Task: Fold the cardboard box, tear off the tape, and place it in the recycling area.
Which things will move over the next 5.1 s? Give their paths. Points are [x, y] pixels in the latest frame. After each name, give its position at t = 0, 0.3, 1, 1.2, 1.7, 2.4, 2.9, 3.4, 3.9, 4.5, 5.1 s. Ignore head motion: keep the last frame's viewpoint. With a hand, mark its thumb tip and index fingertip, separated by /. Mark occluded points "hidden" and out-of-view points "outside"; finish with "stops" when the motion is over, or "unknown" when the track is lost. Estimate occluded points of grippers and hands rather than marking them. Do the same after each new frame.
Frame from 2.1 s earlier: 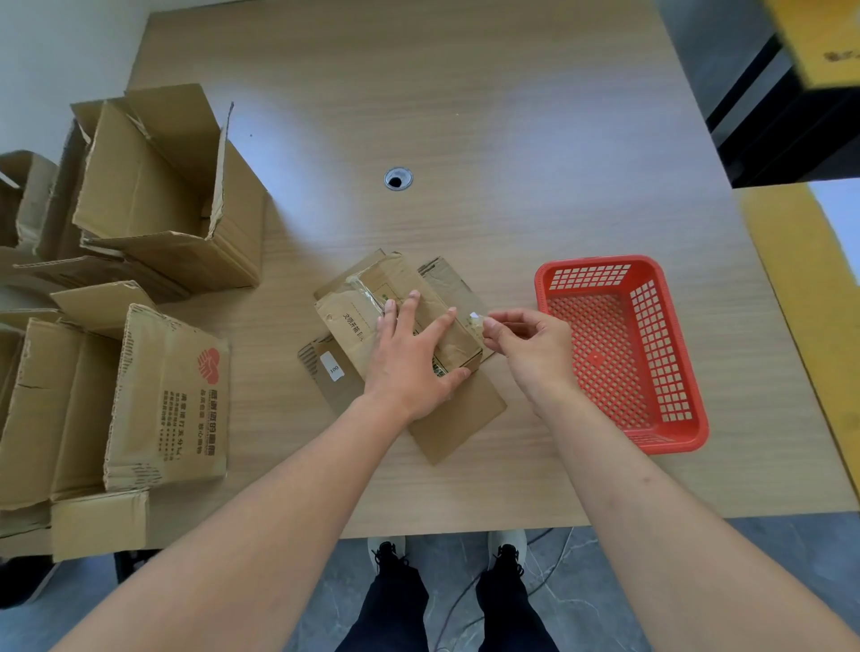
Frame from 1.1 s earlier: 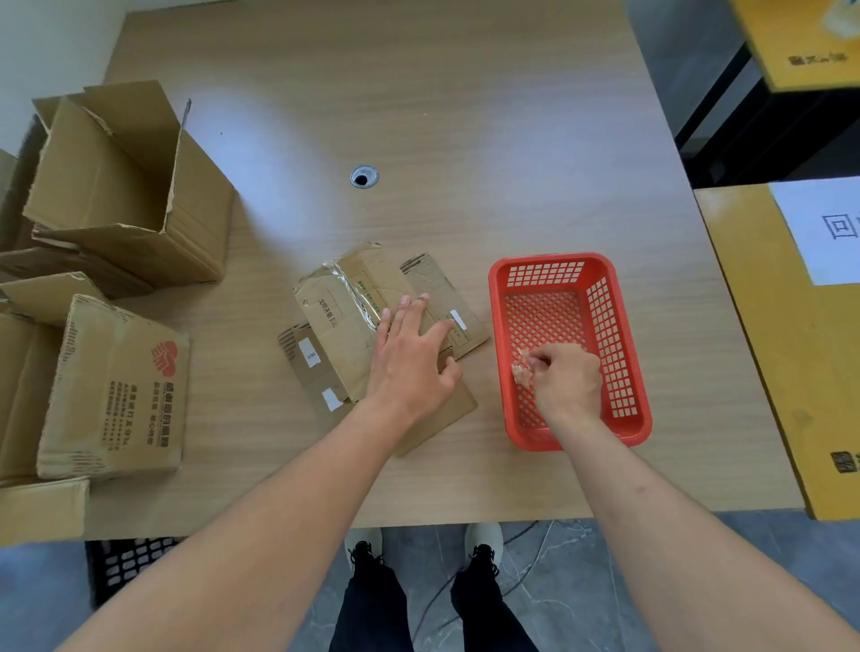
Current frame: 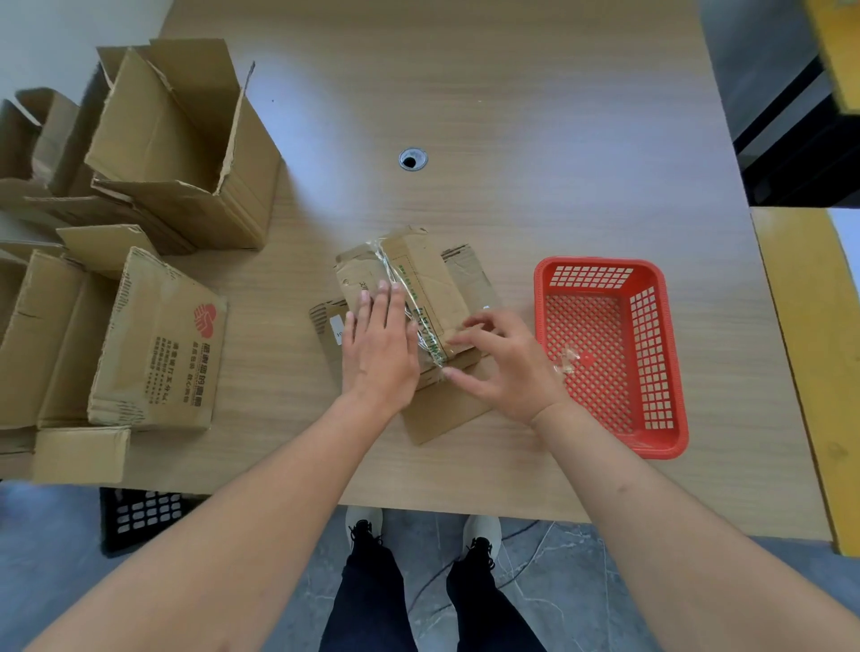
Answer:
cardboard box with green print: [406, 316] [399, 324] [395, 332] [396, 333] [381, 336] [399, 339] [399, 334] [390, 347] [385, 343] [383, 341] [367, 343]
strip of clear tape: [407, 302] [407, 302] [407, 302] [407, 302] [387, 326] [402, 335] [413, 328] [411, 335] [395, 344] [398, 348] [401, 347]
left hand: [408, 319]/[394, 282] [394, 337]/[383, 291] [412, 388]/[384, 305] [396, 394]/[386, 305] [379, 390]/[335, 306] [366, 381]/[364, 299] [366, 363]/[350, 314] [353, 362]/[348, 311] [355, 367]/[372, 342] [358, 370]/[371, 338] [340, 363]/[370, 348]
right hand: [448, 371]/[454, 343] [431, 367]/[428, 360] [414, 375]/[412, 368] [404, 379]/[404, 375] [364, 376]/[372, 372] [387, 352]/[386, 349] [375, 364]/[372, 350] [402, 334]/[405, 337] [385, 357]/[365, 339] [370, 370]/[377, 362] [378, 355]/[385, 348]

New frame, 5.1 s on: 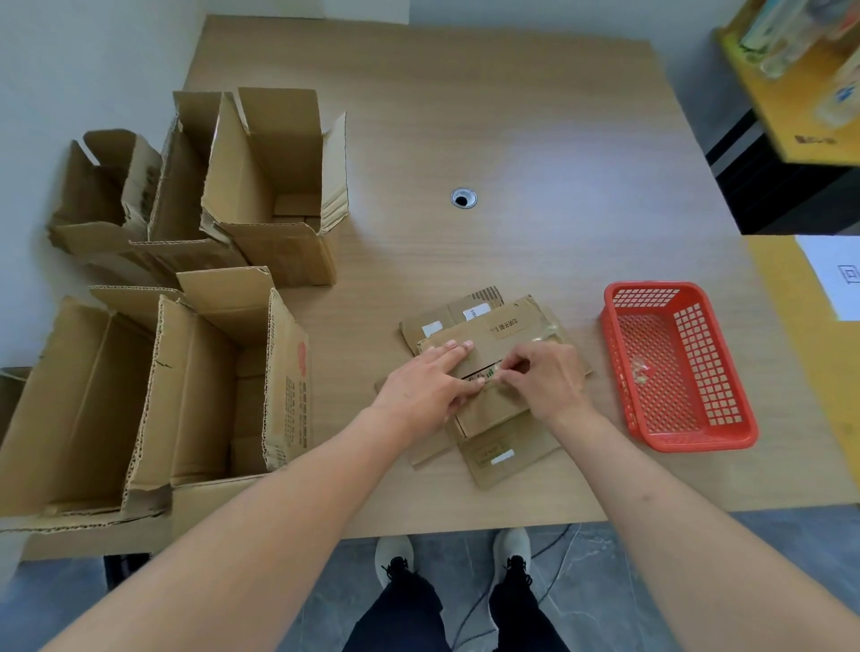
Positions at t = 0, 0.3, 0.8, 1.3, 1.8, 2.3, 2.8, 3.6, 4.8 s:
strip of clear tape: [497, 371] [493, 378] [510, 355] [506, 343] [498, 367] [539, 338] [517, 355] [539, 341] [560, 338]
left hand: [466, 389]/[489, 373] [467, 395]/[486, 377] [488, 392]/[482, 377] [499, 381]/[483, 341] [496, 379]/[481, 341] [496, 379]/[486, 338] [500, 377]/[503, 347] [498, 377]/[504, 349] [543, 369]/[544, 322]
right hand: [496, 379]/[503, 372] [487, 398]/[489, 375] [512, 351]/[516, 356] [520, 357]/[510, 343] [500, 364]/[507, 362] [542, 346]/[532, 329] [520, 363]/[518, 344] [538, 348]/[540, 328] [557, 349]/[562, 332]

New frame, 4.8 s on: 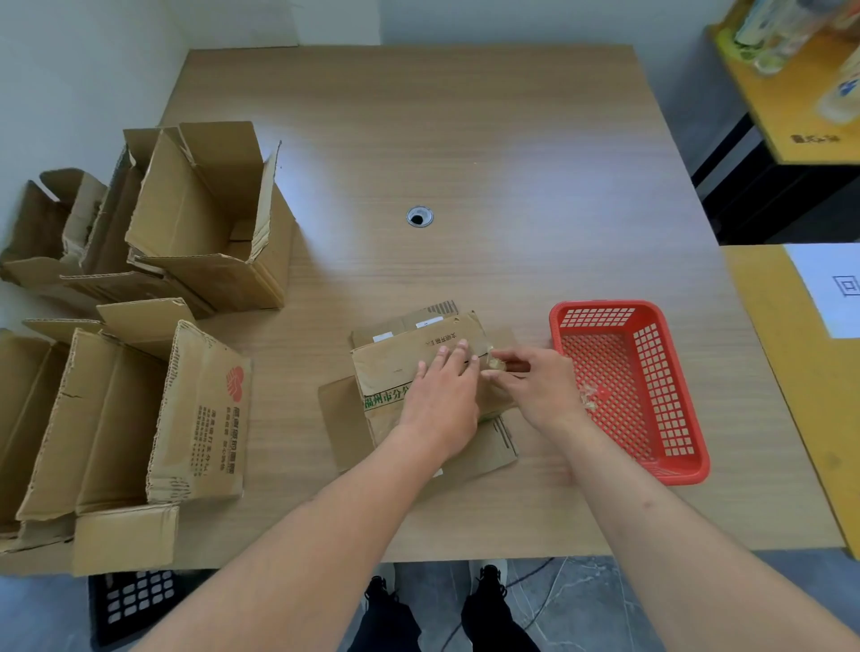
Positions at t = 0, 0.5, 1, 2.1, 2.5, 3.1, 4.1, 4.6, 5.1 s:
cardboard box with green print: [422, 382] [425, 379] [426, 379] [463, 380] [463, 382] [460, 390] [454, 388] [429, 397] [411, 401]
strip of clear tape: [493, 363] [506, 356] [498, 355] [581, 380] hidden hidden [578, 379] stops
left hand: [469, 396]/[473, 347] [471, 390]/[472, 357] [469, 390]/[470, 357] [509, 397]/[508, 354] [510, 400]/[504, 356] [395, 374]/[402, 402] [462, 479]/[412, 429] [347, 413]/[375, 375] [316, 342]/[300, 342]
right hand: [483, 375]/[491, 357] [517, 358]/[515, 359] [502, 352]/[493, 343] [586, 381]/[587, 384] [542, 369]/[543, 364] [537, 352]/[538, 397] [470, 371]/[516, 312] [476, 331]/[535, 306] [470, 361]/[527, 325]

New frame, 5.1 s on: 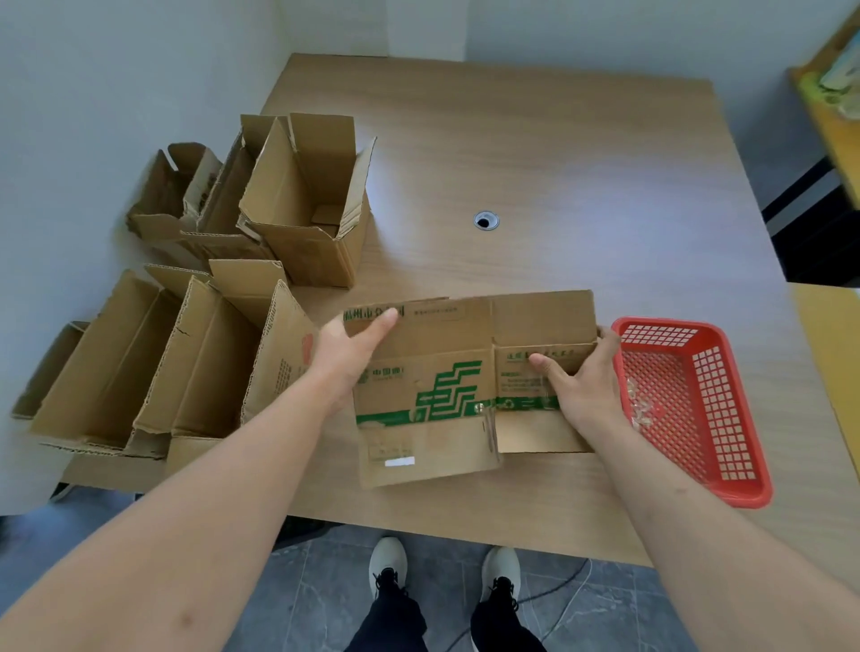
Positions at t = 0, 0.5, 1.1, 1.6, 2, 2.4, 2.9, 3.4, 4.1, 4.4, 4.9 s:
cardboard box with green print: [473, 382] [471, 398] [463, 405] [456, 405] [458, 407] [464, 419] [492, 388] [637, 360] outside outside outside
left hand: [399, 312]/[378, 313] [403, 378]/[400, 349] [451, 422]/[450, 375] [428, 425]/[416, 380] [412, 430]/[380, 389] [426, 456]/[374, 402] [435, 422]/[385, 356] [521, 385]/[491, 286] outside outside outside
right hand: [532, 353]/[589, 327] [535, 379]/[556, 362] [477, 408]/[495, 370] [491, 429]/[507, 387] [499, 432]/[526, 395] [505, 442]/[541, 399] [552, 410]/[590, 359] [726, 434]/[836, 384] outside outside outside

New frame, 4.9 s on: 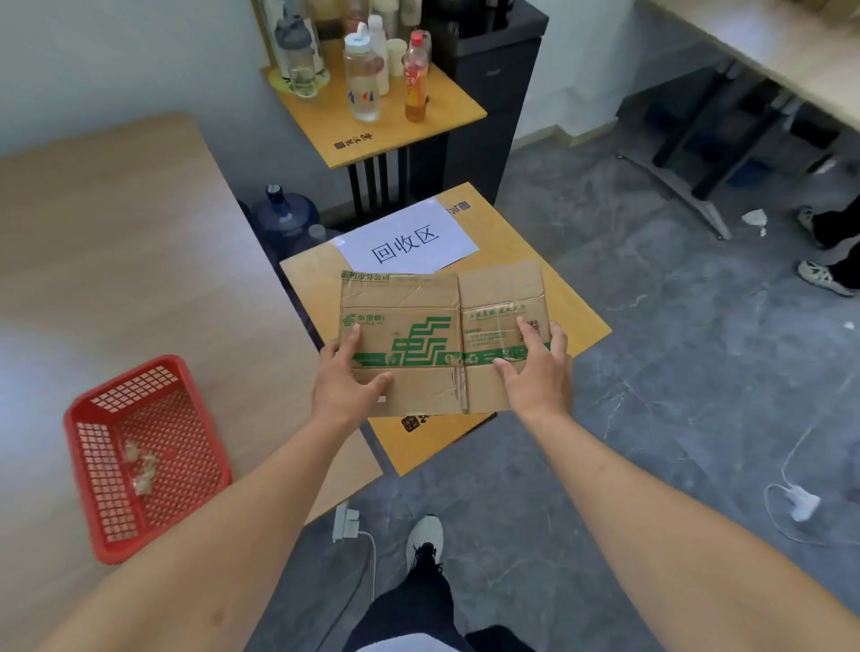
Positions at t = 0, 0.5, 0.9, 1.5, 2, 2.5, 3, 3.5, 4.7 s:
cardboard box with green print: [445, 340] [455, 332] [460, 336] [461, 339] [443, 320] stops
left hand: [390, 373]/[355, 324] [426, 350]/[389, 320] [451, 356]/[416, 337] [450, 357]/[443, 326] [435, 301]/[419, 276] [354, 270]/[321, 245] outside outside outside
right hand: [500, 359]/[524, 318] [511, 317]/[517, 284] [519, 312]/[517, 283] [502, 323]/[485, 309] [454, 282]/[446, 271] [376, 244]/[358, 226] [28, 398]/[18, 361] outside outside

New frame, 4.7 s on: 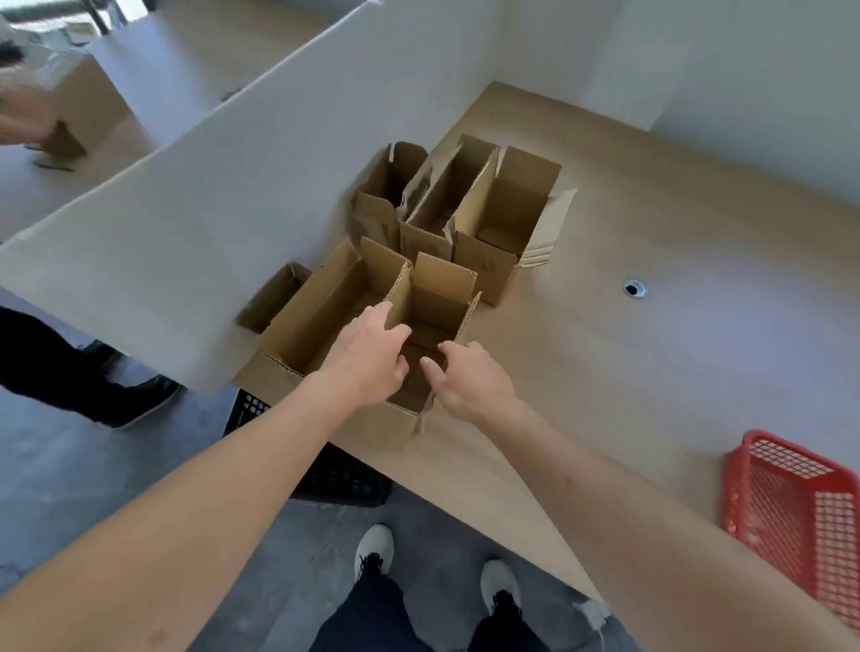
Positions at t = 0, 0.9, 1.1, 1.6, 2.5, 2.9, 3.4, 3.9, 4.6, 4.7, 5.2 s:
cardboard box with red logo: [423, 333] [559, 408] [565, 412] [567, 424] [546, 378] [560, 398] [573, 393] stops
left hand: [404, 353]/[405, 325] [520, 397]/[534, 376] [528, 407]/[545, 382] [518, 411]/[551, 384] [520, 371]/[526, 340] [575, 427]/[589, 397] [601, 423]/[603, 388] [600, 420]/[603, 388] [603, 428]/[603, 391] stops
right hand: [423, 358]/[438, 356] [618, 457]/[618, 409] [645, 485]/[656, 424] [580, 522]/[563, 451] [600, 431]/[575, 414] [582, 464]/[579, 481] [592, 452]/[582, 470] [628, 457]/[623, 473] [619, 456]/[606, 444] [616, 457]/[604, 436] [620, 446]/[618, 444]

